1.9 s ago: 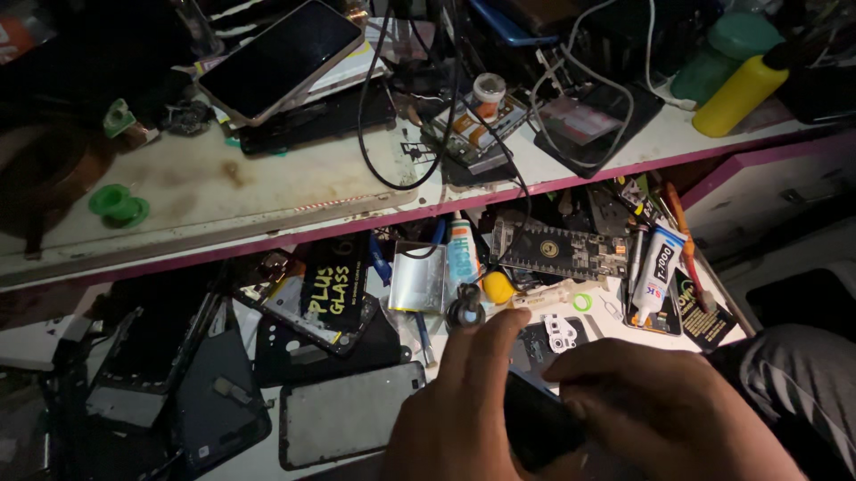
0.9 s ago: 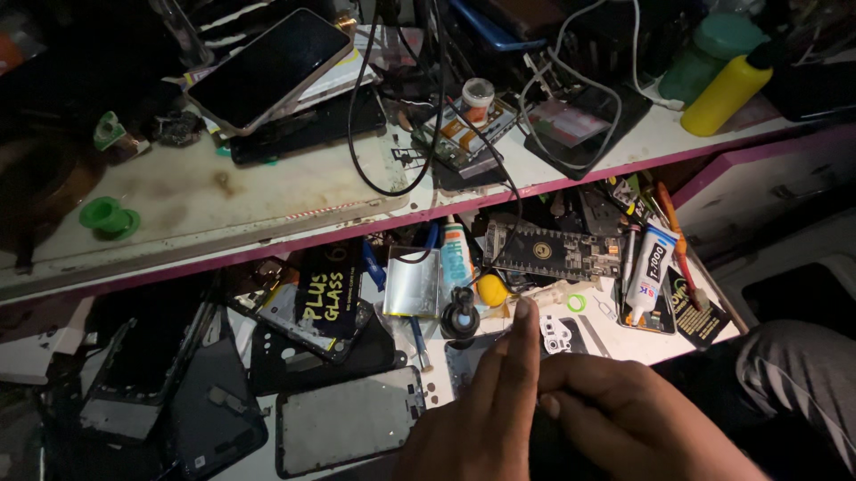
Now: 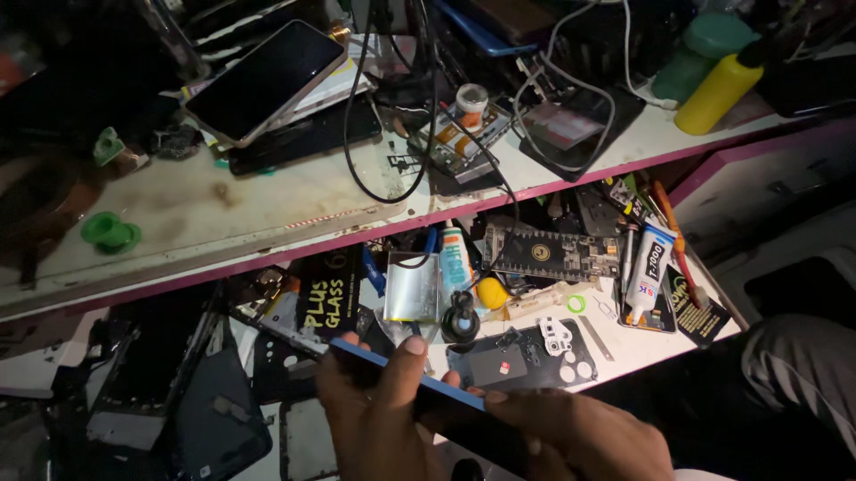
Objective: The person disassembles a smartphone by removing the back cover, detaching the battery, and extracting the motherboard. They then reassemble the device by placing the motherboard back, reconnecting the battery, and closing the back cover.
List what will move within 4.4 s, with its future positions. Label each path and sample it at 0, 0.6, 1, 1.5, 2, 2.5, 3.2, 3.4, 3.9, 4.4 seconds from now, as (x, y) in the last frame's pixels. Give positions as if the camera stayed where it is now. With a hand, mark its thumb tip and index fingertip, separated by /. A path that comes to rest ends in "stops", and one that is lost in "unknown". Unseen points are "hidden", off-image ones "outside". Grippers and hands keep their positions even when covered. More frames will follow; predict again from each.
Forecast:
smartphone body with exposed battery: (441, 412) (395, 392) (438, 390) (497, 407) (531, 412) (373, 414) (382, 402) (384, 391) (477, 390) (487, 392)
blue phone housing frame: (439, 389) (402, 372) (447, 359) (503, 387) (528, 392) (366, 424) (387, 408) (381, 396) (473, 390) (484, 392)
left hand: (409, 355)/(353, 348) (426, 364)/(315, 300) (468, 364)/(395, 311) (467, 371)/(464, 338) (573, 417)/(566, 384) (258, 362)/(288, 329) (225, 363)/(270, 272) (259, 368)/(303, 275) (386, 375)/(446, 281) (399, 376)/(457, 285)
right hand: (552, 424)/(520, 413) (510, 448)/(489, 412) (511, 418)/(505, 372) (536, 408)/(547, 366) (592, 370)/(602, 347) outside/(497, 471) (508, 476)/(471, 451) (534, 400)/(488, 413) (528, 427)/(536, 385) (523, 401)/(532, 376)

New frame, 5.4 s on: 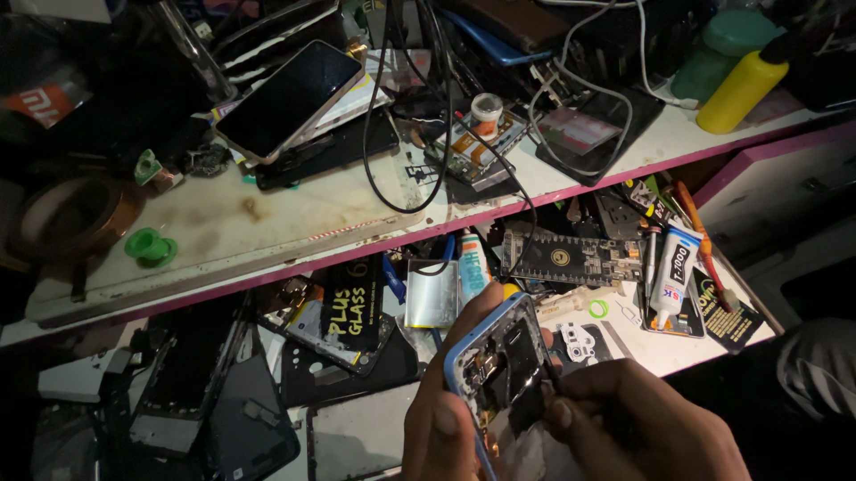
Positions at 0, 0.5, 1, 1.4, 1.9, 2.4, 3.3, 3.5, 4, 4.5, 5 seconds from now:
smartphone body with exposed battery: (515, 408) (512, 408) (485, 405) (481, 408) (492, 423) (513, 405) (558, 395) (555, 399) (562, 409) (597, 419) (670, 464)
blue phone housing frame: (511, 405) (508, 405) (482, 403) (479, 404) (489, 417) (511, 402) (585, 346) (579, 346) (559, 347) (608, 373) (593, 388)
left hand: (433, 385)/(492, 299) (426, 400)/(490, 315) (370, 363)/(486, 297) (368, 359)/(495, 294) (422, 370)/(517, 326) (460, 377)/(510, 321) (609, 436)/(527, 313) (600, 431)/(519, 320) (530, 348)/(522, 333) (586, 389)/(589, 340) (662, 412)/(644, 390)
right hand: (566, 414)/(572, 395) (566, 411)/(575, 397) (575, 441)/(585, 423) (606, 418)/(617, 409) (648, 438)/(644, 399) (686, 324)/(693, 303) (643, 382)/(625, 351) (634, 394)/(614, 350) (639, 387)/(602, 357) (651, 388)/(630, 360) (655, 398)/(625, 389)

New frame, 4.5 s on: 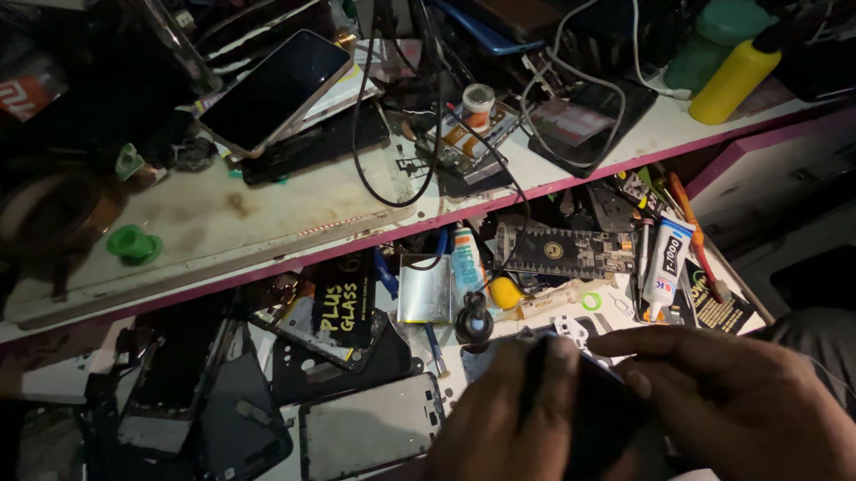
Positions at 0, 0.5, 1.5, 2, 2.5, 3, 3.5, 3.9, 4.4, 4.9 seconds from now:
smartphone body with exposed battery: (588, 412) (662, 456) (566, 422) (589, 434) (581, 437) (501, 399) (465, 407) (458, 401) (490, 418) (506, 404)
blue phone housing frame: (599, 365) (584, 381) (552, 415) (580, 422) (624, 445) (545, 408) (542, 367) (559, 355) (525, 403) (547, 441)
left hand: (577, 383)/(580, 333) (655, 407)/(637, 385) (524, 383)/(556, 354) (549, 386)/(580, 371) (550, 390)/(587, 374) (519, 367)/(511, 328) (434, 330)/(432, 308) (406, 342)/(406, 327) (481, 401)/(476, 326) (546, 425)/(517, 324)
right hand: (641, 378)/(620, 351) (645, 389)/(615, 380) (616, 403)/(592, 350) (637, 443)/(613, 372) (645, 452)/(631, 403) (609, 430)/(589, 347) (617, 383)/(614, 354) (622, 354)/(629, 333) (646, 437)/(642, 396) (657, 462)/(644, 421)

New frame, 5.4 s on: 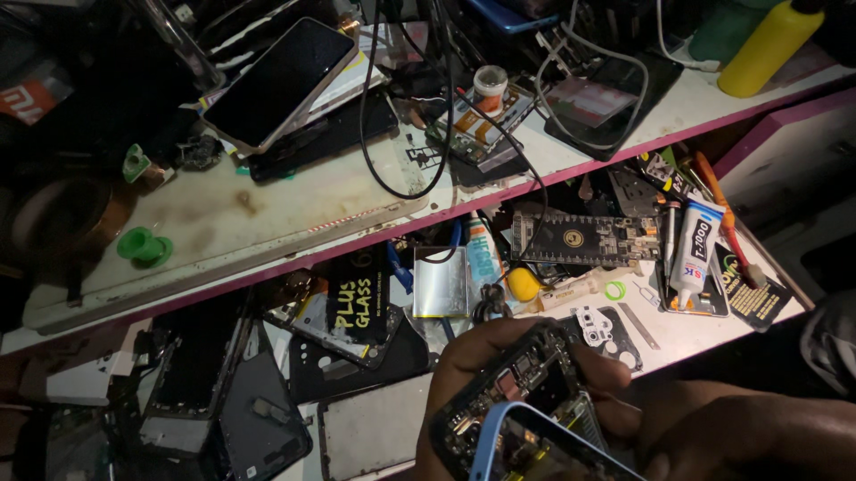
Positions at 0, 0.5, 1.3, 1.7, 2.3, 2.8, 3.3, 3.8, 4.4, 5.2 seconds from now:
smartphone body with exposed battery: (519, 408) (519, 407) (518, 406) (466, 397) (515, 362) (518, 361) (512, 365) (512, 366) (513, 364) (451, 368)
blue phone housing frame: (548, 452) (544, 451) (540, 445) (561, 421) (507, 416) (504, 422) (502, 426) (505, 426) (508, 427) (535, 421)
left hand: (522, 400)/(525, 319) (573, 443)/(529, 326) (563, 446)/(528, 344) (503, 403)/(495, 334) (550, 403)/(503, 360) (577, 419)/(527, 384) (574, 447)/(547, 406) (555, 432)/(544, 396) (533, 413)/(540, 384) (403, 363)/(474, 353)
right hand: (687, 470)/(671, 429) (685, 465)/(668, 423) (693, 469)/(676, 431) (688, 451)/(675, 417) (647, 422)/(636, 398) (637, 433)/(626, 403) (634, 437)/(626, 412) (639, 442)/(625, 409) (645, 439)/(629, 412) (653, 421)/(643, 403)

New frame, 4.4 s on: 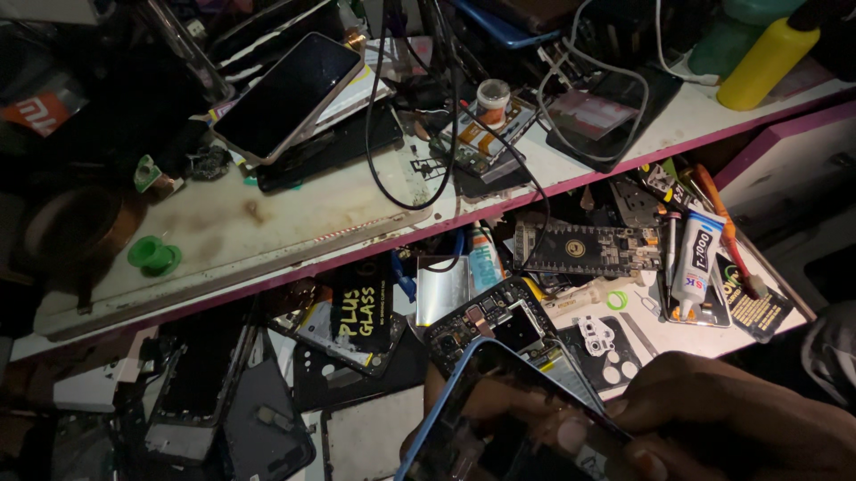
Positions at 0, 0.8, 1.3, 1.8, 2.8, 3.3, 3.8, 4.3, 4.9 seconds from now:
smartphone body with exposed battery: (515, 367) (455, 372) (501, 411) (507, 409) (513, 408) (513, 410) (510, 408) (526, 397) (525, 395)
blue phone housing frame: (511, 430) (537, 424) (539, 437) (534, 437) (542, 434) (542, 435) (545, 435) (552, 443) (549, 444)
left hand: (536, 416)/(542, 388) (408, 365)/(477, 357) (539, 445)/(535, 418) (541, 447)/(536, 428) (539, 453)/(536, 422) (546, 445)/(535, 430) (549, 447)/(536, 437) (564, 448)/(554, 452) (562, 455)/(552, 434)
right hand: (645, 441)/(629, 414) (653, 423)/(643, 405) (640, 430)/(621, 414) (642, 434)/(625, 416) (625, 413)/(612, 396) (626, 422)/(607, 403) (634, 427)/(613, 404) (608, 433)/(603, 426) (607, 446)/(593, 422)

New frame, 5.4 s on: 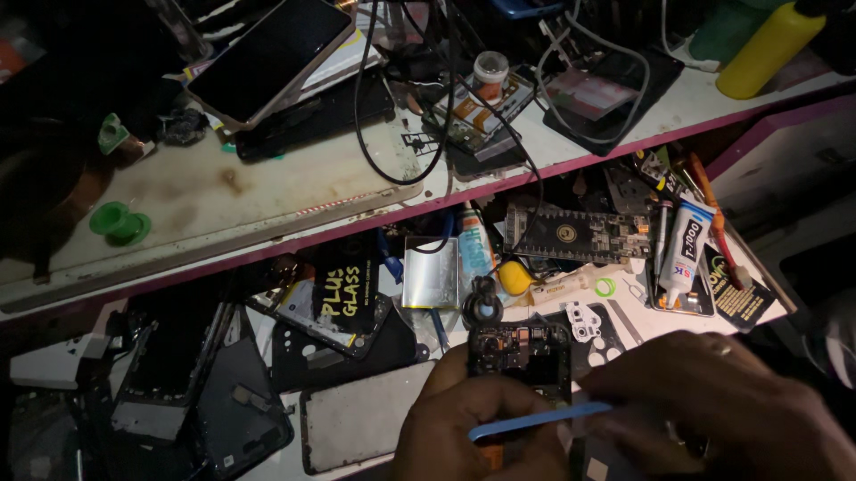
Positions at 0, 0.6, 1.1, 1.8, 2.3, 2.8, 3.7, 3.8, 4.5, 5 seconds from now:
smartphone body with exposed battery: (522, 385) (531, 395) (535, 403) (532, 401) (456, 396) (379, 369) (364, 366) (363, 369) (502, 380) (551, 381)
blue phone housing frame: (548, 428) (565, 417) (575, 416) (576, 420) (610, 394) (559, 366) (545, 381) stops
left hand: (557, 430)/(551, 427) (574, 440)/(554, 427) (593, 454)/(561, 421) (575, 457)/(545, 430) (397, 368)/(439, 366) (150, 351)/(215, 313) (253, 380)/(323, 320) (267, 379)/(333, 324) (440, 353)/(489, 320) (489, 358)/(521, 327)
right hand: (611, 415)/(597, 379) (685, 386)/(689, 359) (703, 386)/(717, 353) (714, 388)/(732, 347) (713, 345)/(723, 324) (624, 313)/(620, 308) (599, 319)/(585, 294) (593, 319)/(589, 300) (613, 338)/(612, 309) (578, 376)/(564, 344)

